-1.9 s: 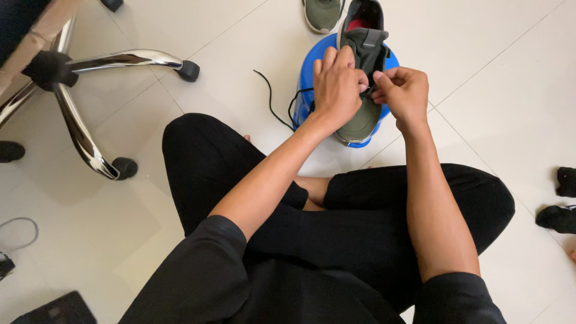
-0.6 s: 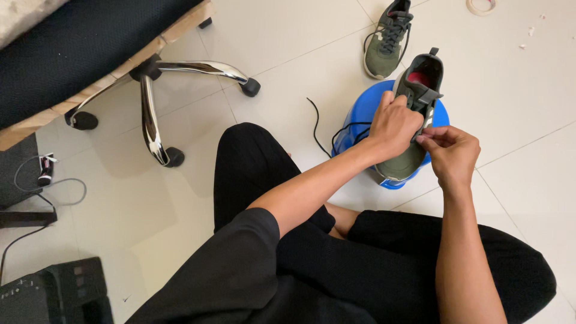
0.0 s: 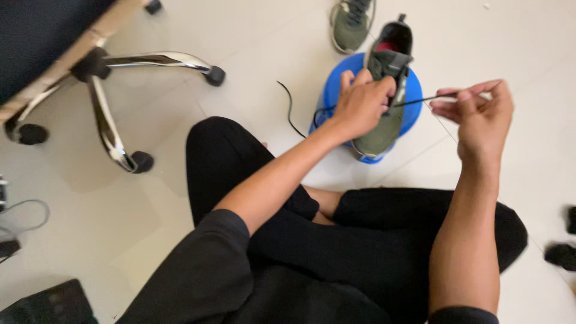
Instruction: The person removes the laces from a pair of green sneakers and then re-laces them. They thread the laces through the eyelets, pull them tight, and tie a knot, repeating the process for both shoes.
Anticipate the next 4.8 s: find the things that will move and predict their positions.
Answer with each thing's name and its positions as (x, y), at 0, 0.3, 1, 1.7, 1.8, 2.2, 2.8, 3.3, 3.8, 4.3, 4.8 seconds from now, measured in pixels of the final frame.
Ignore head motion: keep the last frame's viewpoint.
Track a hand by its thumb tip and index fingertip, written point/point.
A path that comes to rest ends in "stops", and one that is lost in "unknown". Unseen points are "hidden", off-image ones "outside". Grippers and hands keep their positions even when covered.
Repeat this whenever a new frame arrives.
green sneaker with red insole: (385, 90) (385, 92) (390, 94) (386, 95) (386, 95) (386, 96) (386, 95) (385, 92) (390, 91) (398, 89) (390, 86)
black shoelace: (400, 103) (403, 108) (396, 102) (395, 108) (398, 108) (394, 108) (395, 108) (407, 101) (416, 101) (420, 102) (399, 107)
left hand: (385, 104)/(391, 95) (383, 112)/(393, 96) (368, 103)/(395, 84) (386, 106)/(379, 105) (392, 106)/(383, 107) (374, 113)/(376, 110) (373, 114)/(374, 111) (398, 107)/(396, 101) (414, 102)/(408, 102) (398, 100)/(395, 99) (391, 101)/(393, 98)
right hand: (465, 94)/(474, 90) outside (407, 91)/(404, 90) (407, 106)/(409, 105) (407, 105)/(409, 104) (409, 102)/(410, 101) (410, 110)/(412, 105) (413, 100)/(419, 86) (402, 107)/(411, 109) (457, 93)/(461, 97) (401, 103)/(406, 108)

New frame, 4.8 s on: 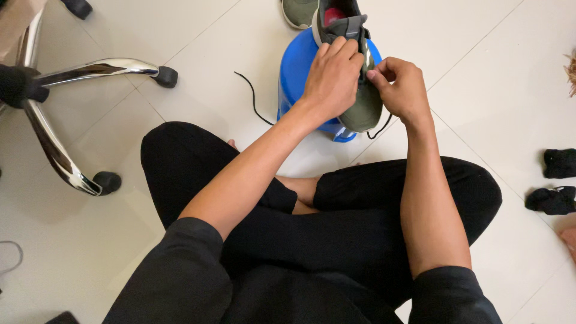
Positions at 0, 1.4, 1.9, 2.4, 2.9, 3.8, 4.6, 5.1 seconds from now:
green sneaker with red insole: (351, 59) (335, 62) (334, 60) (334, 61) (333, 61) (329, 61) (329, 55) (326, 64)
black shoelace: (367, 79) (337, 80) (342, 76) (337, 79) (337, 79) (334, 79) (341, 69) (344, 70)
left hand: (355, 74)/(356, 71) (332, 77)/(331, 74) (327, 89)/(329, 75) (325, 85)/(328, 74) (320, 76)/(323, 71) (321, 76)/(327, 62) (307, 39)/(313, 33) (311, 72)/(313, 61)
right hand: (369, 74)/(374, 79) (343, 74)/(350, 87) (367, 67)/(370, 79) (343, 77)/(347, 62) (341, 73)/(342, 86) (339, 76)/(344, 75) (392, 51)/(390, 54) unknown

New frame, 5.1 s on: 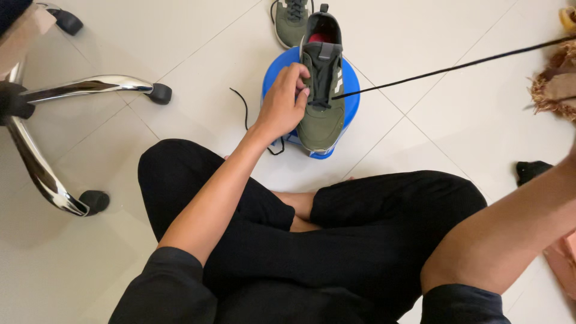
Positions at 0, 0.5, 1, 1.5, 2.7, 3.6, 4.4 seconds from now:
green sneaker with red insole: (321, 85) (323, 79) (336, 71) (329, 72) (336, 74) stops
black shoelace: (338, 90) (340, 90) (342, 91) (324, 80) (325, 90) hidden (324, 88)
left hand: (307, 92)/(309, 81) (312, 90)/(319, 82) (310, 83)/(313, 64) (330, 88)/(318, 67) (324, 87)/(319, 74) (316, 76)/(313, 76) (321, 74)/(315, 75)

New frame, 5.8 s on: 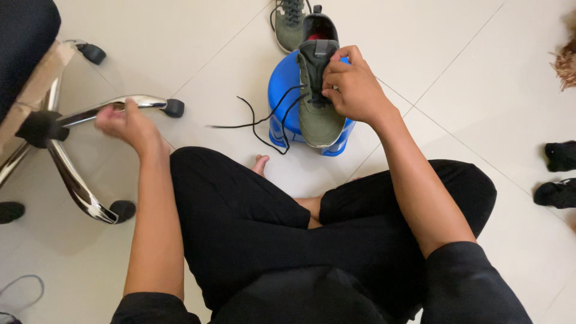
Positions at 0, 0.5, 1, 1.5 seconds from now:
black shoelace: (286, 101) (304, 96) (296, 101) (297, 100)
left hand: (133, 101)/(121, 111) (299, 84)/(292, 88) (290, 86)/(287, 99) (292, 91)/(288, 93)

